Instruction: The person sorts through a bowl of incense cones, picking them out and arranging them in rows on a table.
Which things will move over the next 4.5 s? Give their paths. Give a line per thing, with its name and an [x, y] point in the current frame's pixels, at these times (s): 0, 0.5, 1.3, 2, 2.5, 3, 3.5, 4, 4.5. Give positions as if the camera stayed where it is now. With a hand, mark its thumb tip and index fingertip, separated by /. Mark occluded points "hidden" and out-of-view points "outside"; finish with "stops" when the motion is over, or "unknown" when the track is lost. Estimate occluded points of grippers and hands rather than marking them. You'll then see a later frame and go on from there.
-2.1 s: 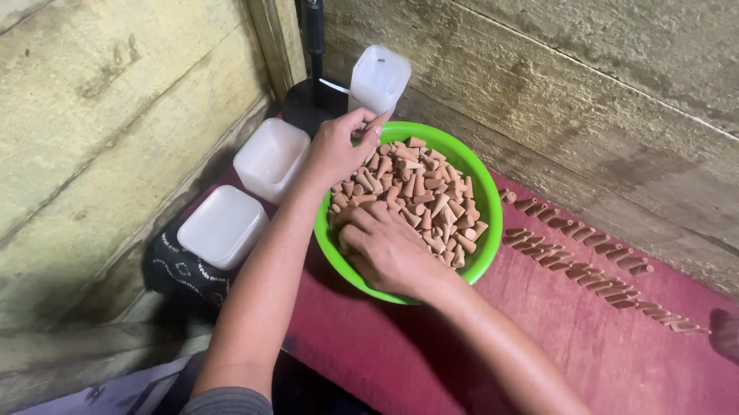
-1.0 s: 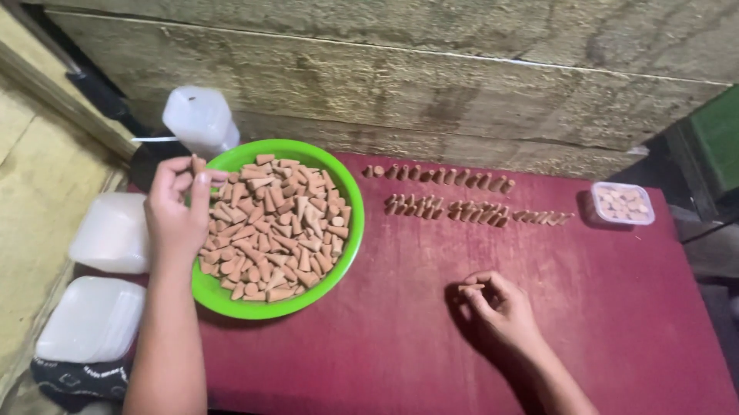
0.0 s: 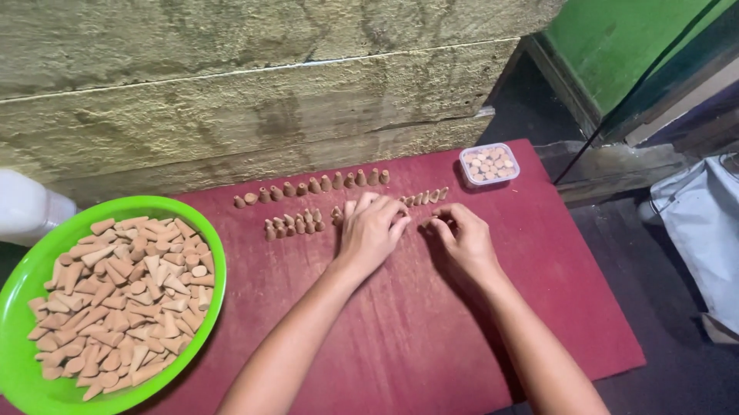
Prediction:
brown incense cone: [428, 222] [414, 209] [413, 208] [413, 210] [413, 210] [413, 210] [415, 223] stops
left hand: [403, 222]/[404, 216] [405, 217]/[404, 213] [405, 220]/[404, 213] [405, 217]/[403, 211] [405, 217]/[402, 211] [406, 214]/[403, 211] [397, 218]/[395, 216] [345, 322]/[324, 334] outside
right hand: [432, 222]/[431, 213] [417, 212]/[417, 203] [419, 214]/[417, 203] [418, 211]/[417, 206] [417, 215]/[416, 207] [416, 214]/[415, 206] [420, 217]/[420, 208] [429, 232]/[425, 232] [315, 274]/[317, 283]

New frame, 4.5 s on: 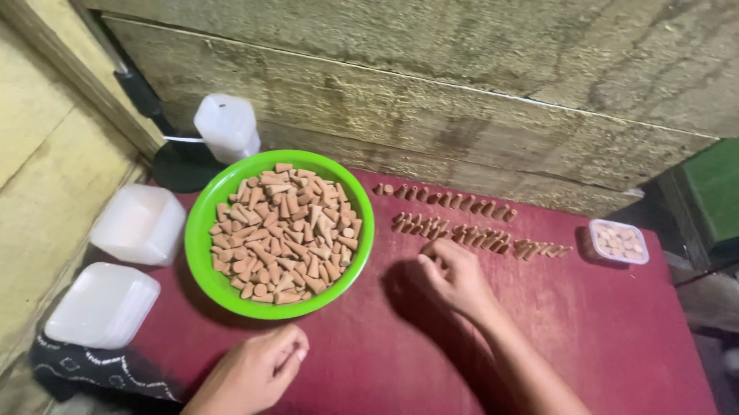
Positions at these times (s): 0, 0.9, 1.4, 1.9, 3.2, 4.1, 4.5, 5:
left hand: [296, 358]/[298, 356] [334, 268]/[328, 235] [340, 319]/[345, 286] [270, 193]/[272, 184] [252, 207]/[253, 205] [277, 253]/[282, 250] [222, 227]/[246, 208] [209, 233]/[230, 195]
right hand: [425, 258]/[423, 267] [339, 219]/[336, 198] [340, 215]/[339, 196] [343, 218]/[341, 197] [340, 219]/[338, 196] [345, 215]/[337, 198] [343, 217]/[336, 195] [268, 273]/[245, 252]

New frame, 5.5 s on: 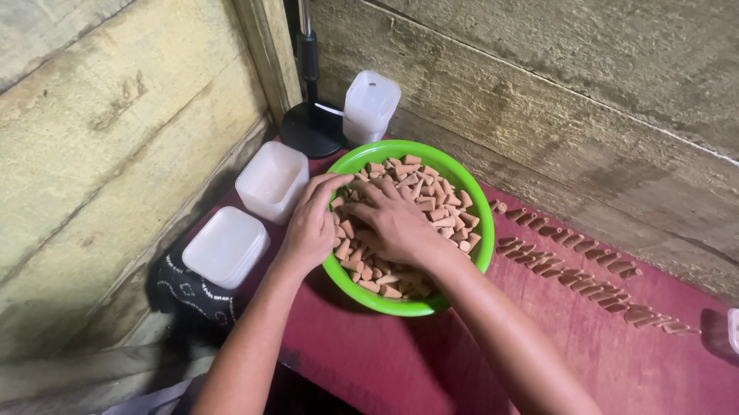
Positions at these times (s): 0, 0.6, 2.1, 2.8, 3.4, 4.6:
slim brown incense cone: hidden hidden [459, 190] [457, 190] [475, 185] [467, 186]
left hand: [320, 211]/[352, 177] [320, 210]/[353, 181] [423, 222]/[424, 217] [420, 213]/[428, 200] [441, 234]/[443, 208] [393, 206]/[392, 168]
right hand: [360, 236]/[348, 211] [381, 211]/[385, 205] [461, 200]/[457, 187] [460, 202]/[455, 188] [474, 198]/[469, 183] [467, 200]/[464, 186]

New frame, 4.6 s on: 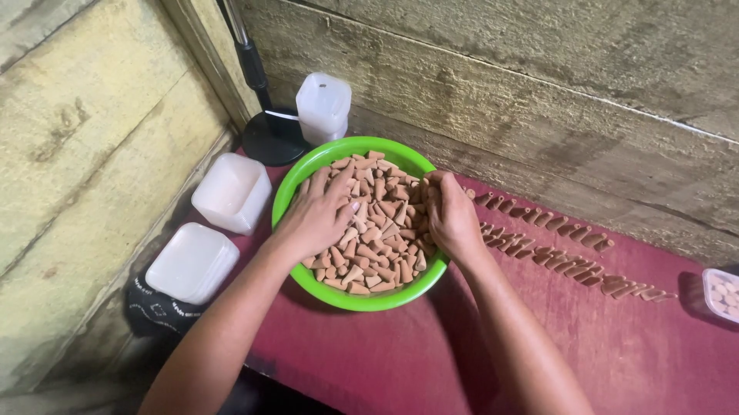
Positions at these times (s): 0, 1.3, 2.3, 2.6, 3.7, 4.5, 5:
slim brown incense cone: [427, 180] [422, 184] [423, 186] [422, 186] [418, 186] [418, 186] [437, 234]
slim tan incense cone: hidden hidden hidden hidden hidden [308, 235] [323, 217]
left hand: [353, 208]/[349, 170] [313, 238]/[325, 235] [326, 247]/[334, 230] [318, 231]/[325, 226] [308, 223]/[305, 175] [307, 248]/[304, 245] [323, 241]/[318, 231]
right hand: [428, 193]/[424, 180] [425, 196]/[420, 184] [422, 196]/[418, 184] [421, 196]/[417, 183] [421, 197]/[417, 182] [421, 199]/[417, 184] [446, 245]/[442, 234]

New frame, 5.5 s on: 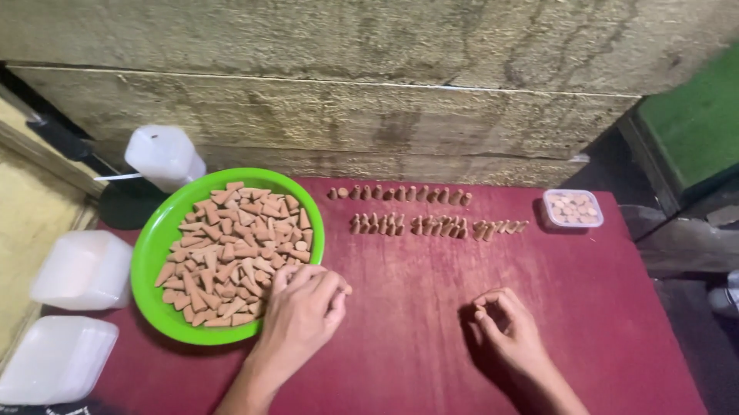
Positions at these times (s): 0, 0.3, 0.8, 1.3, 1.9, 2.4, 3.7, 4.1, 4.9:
slim brown incense cone: [477, 305] [490, 301] [499, 238] [494, 221] [494, 219] [494, 219] [501, 220] hidden hidden
slim tan incense cone: [345, 289] [370, 301] [449, 231] [485, 217] [486, 218] [486, 219] [491, 220] hidden hidden
left hand: [338, 296]/[341, 296] [363, 306]/[364, 306] [449, 243]/[447, 239] [484, 220]/[479, 217] [480, 225]/[477, 219] [480, 227]/[477, 217] [477, 225]/[467, 225] [391, 289]/[391, 283] [193, 298]/[202, 293]
right hand: [474, 309]/[474, 311] [493, 304]/[492, 301] [504, 242]/[504, 233] [495, 225]/[494, 217] [494, 225]/[493, 218] [495, 227]/[495, 218] [498, 225]/[500, 223] [482, 237]/[474, 219] [279, 286]/[267, 265]

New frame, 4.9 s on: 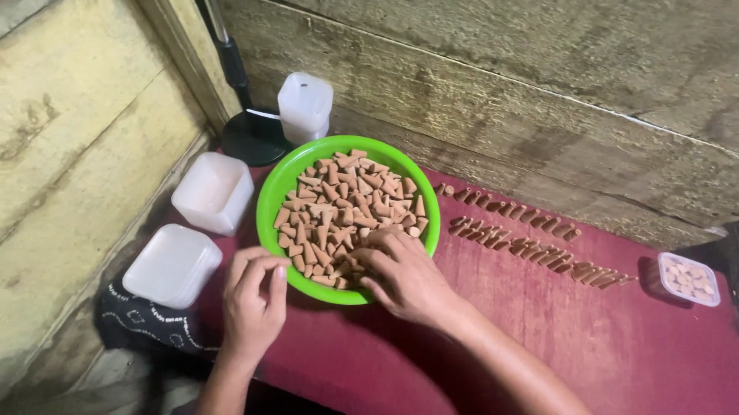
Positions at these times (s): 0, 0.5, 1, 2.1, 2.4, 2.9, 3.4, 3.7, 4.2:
tan incense cone: hidden hidden hidden [311, 218] [357, 199] [402, 204] [402, 203] [400, 205] [396, 206]
left hand: [279, 268]/[286, 264] [282, 261]/[285, 236] [279, 266]/[268, 235] [284, 267]/[285, 242] [282, 266]/[289, 245] [346, 278]/[359, 267] [386, 298]/[403, 268] [307, 217]/[309, 219] [297, 224]/[296, 225]
right hand: [360, 280]/[353, 255] [322, 266]/[313, 240] [304, 223]/[296, 202] [317, 229]/[313, 229] [361, 210]/[355, 209] [406, 208]/[416, 227] [403, 207]/[415, 224] [402, 210]/[402, 216] [397, 209]/[394, 206]

